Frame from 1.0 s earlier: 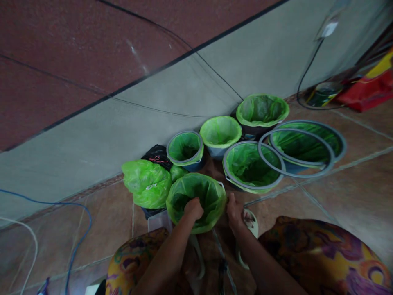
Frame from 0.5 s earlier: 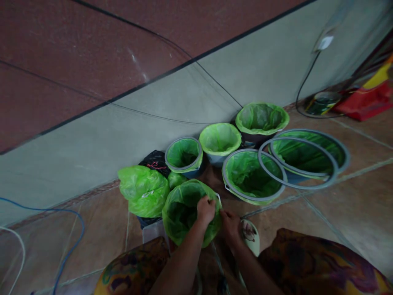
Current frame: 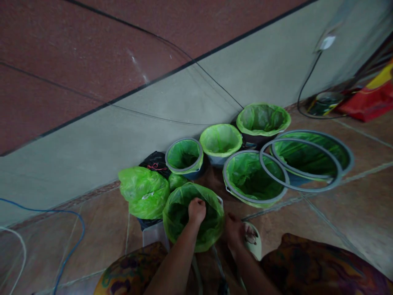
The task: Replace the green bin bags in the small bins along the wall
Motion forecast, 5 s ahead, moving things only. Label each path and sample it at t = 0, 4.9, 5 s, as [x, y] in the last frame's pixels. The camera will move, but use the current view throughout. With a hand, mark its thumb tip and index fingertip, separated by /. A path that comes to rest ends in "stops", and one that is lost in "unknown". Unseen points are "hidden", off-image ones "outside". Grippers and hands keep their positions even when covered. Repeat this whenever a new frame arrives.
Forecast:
small round bin: [193, 219] [195, 207] [195, 206]
green bin liner: [193, 216] [203, 205] [207, 204]
left hand: [202, 202]/[206, 204] [176, 200]/[178, 196] [176, 200]/[178, 196]

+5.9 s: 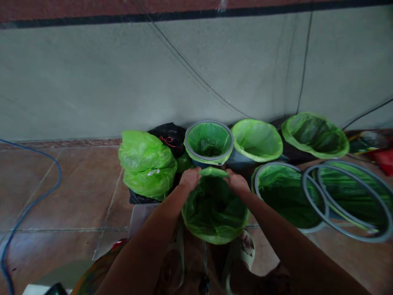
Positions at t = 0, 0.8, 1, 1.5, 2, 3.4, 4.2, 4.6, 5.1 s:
small round bin: [216, 208] [202, 203] [202, 203] [202, 203] [202, 203] [200, 221] [201, 222] [200, 221] [202, 211]
green bin liner: [216, 205] [204, 197] [203, 197] [203, 201] [202, 205] [201, 217] [201, 218] [201, 217] [202, 208]
left hand: [201, 177]/[201, 175] [185, 162]/[184, 164] [185, 165]/[185, 171] [177, 182]/[178, 176] [177, 164]/[179, 171] [176, 206]/[164, 194] [187, 186]/[190, 181] [201, 180]/[202, 174] [177, 186]/[176, 185]
right hand: [225, 180]/[226, 176] [217, 167]/[216, 165] [217, 167]/[215, 168] [215, 180]/[214, 183] [197, 165]/[195, 166] [210, 181]/[211, 176] [214, 192]/[211, 191] [229, 205]/[232, 202] [216, 181]/[219, 174]

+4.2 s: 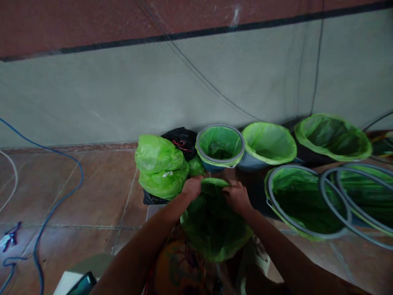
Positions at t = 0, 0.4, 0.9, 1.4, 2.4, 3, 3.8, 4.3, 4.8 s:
small round bin: [216, 221] [215, 220] [216, 211] [215, 208] [211, 210] stops
green bin liner: [216, 218] [215, 217] [216, 208] [214, 206] [211, 208] stops
grey plastic bin rim ring: [363, 208] [363, 208] [363, 208] [363, 208] [363, 208] [363, 208] [363, 208] outside outside
left hand: [200, 186]/[203, 181] [214, 180]/[214, 175] [190, 186]/[189, 186] [192, 179]/[191, 172] [194, 183]/[200, 171] [207, 177]/[211, 174] [227, 185]/[232, 182] [196, 180]/[194, 177] [192, 194]/[182, 183]
right hand: [227, 193]/[223, 192] [243, 206]/[246, 204] [229, 182]/[231, 176] [244, 183]/[239, 184] [226, 190]/[228, 183] [238, 204]/[238, 199] [240, 207]/[238, 207] unknown

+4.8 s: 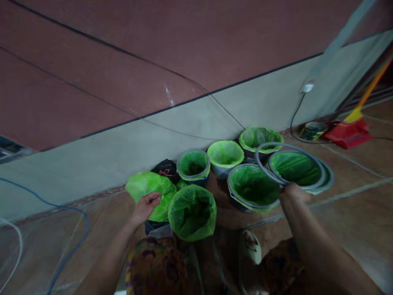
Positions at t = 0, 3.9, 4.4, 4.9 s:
small round bin: [192, 215] [196, 218] stops
grey plastic bin rim ring: [290, 167] [196, 215] [197, 215] [199, 217]
left hand: [164, 197]/[162, 196] [174, 217]/[172, 222] [178, 220]/[175, 221] [180, 225]/[179, 229]
right hand: [282, 182]/[285, 180] [217, 211]/[218, 218] [215, 203]/[216, 208] [212, 195]/[214, 202]

